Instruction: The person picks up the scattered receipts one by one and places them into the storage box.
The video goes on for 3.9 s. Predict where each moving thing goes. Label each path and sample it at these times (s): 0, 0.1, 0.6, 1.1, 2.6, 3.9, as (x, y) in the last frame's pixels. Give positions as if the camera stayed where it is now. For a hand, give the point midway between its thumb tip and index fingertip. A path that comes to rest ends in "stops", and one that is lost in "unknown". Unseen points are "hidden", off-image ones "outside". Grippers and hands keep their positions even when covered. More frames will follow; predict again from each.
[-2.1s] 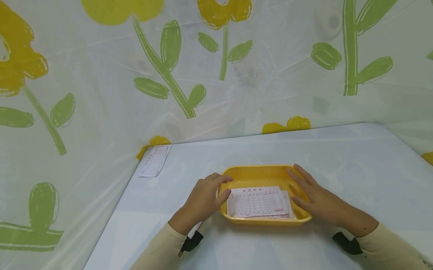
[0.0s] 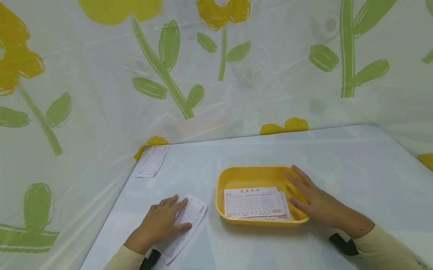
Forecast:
white receipt with red print: (183, 229) (184, 230) (185, 229) (185, 226) (184, 219) (184, 207)
left hand: (187, 214) (187, 214) (185, 214) (187, 216) (178, 200) (173, 186)

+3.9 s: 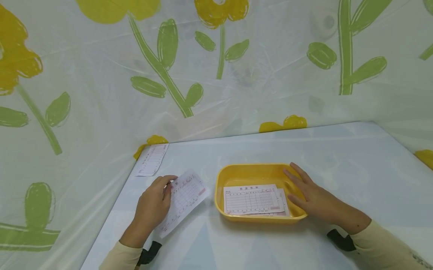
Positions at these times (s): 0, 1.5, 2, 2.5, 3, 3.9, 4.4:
white receipt with red print: (183, 202) (202, 194) (212, 192) (223, 188) (232, 187) (243, 187) (247, 189)
left hand: (172, 184) (193, 177) (203, 174) (215, 173) (224, 171) (237, 173) (242, 174)

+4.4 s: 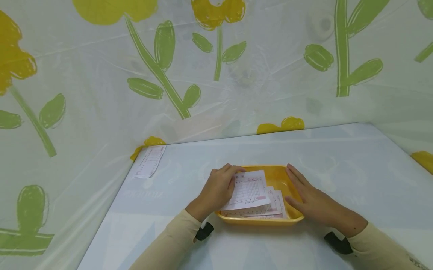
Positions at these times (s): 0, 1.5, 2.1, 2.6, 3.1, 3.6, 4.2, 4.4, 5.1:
white receipt with red print: (244, 191) (253, 194) (254, 197) (253, 199) stops
left hand: (239, 175) (251, 182) (253, 188) (254, 188) (246, 174) (214, 157) (186, 152) (178, 153) (152, 159)

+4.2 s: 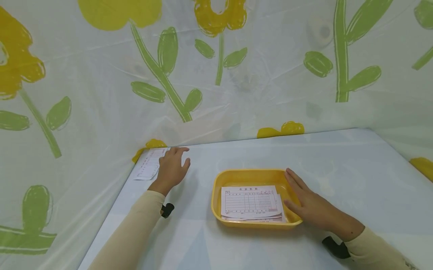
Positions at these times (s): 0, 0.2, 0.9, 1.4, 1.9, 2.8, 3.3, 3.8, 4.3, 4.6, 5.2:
white receipt with red print: (149, 164) (149, 164) (149, 164) (149, 164) (152, 161) (150, 162) (149, 161) (159, 156) (173, 155) (181, 155) (197, 160)
left hand: (187, 155) (180, 155) (153, 161) (145, 165) (141, 172) (135, 173) (135, 171) (141, 164) (153, 161) (160, 159) (178, 161)

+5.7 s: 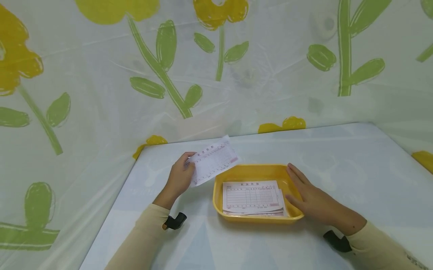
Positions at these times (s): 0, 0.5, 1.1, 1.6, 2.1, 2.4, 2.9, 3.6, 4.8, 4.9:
white receipt with red print: (213, 160) (227, 166) (241, 171) (249, 176) (251, 182) (251, 184) (251, 185) (251, 187) stops
left hand: (194, 158) (208, 161) (222, 164) (230, 166) (233, 170) (234, 172) (234, 174) (235, 177) (237, 180) (237, 180)

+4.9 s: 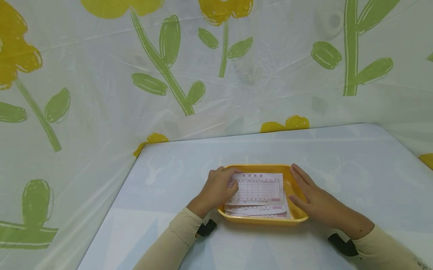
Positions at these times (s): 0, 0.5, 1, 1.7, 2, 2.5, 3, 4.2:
left hand: (240, 179) (240, 181) (240, 183) (240, 186) (240, 187) (241, 186) (242, 186) (241, 194)

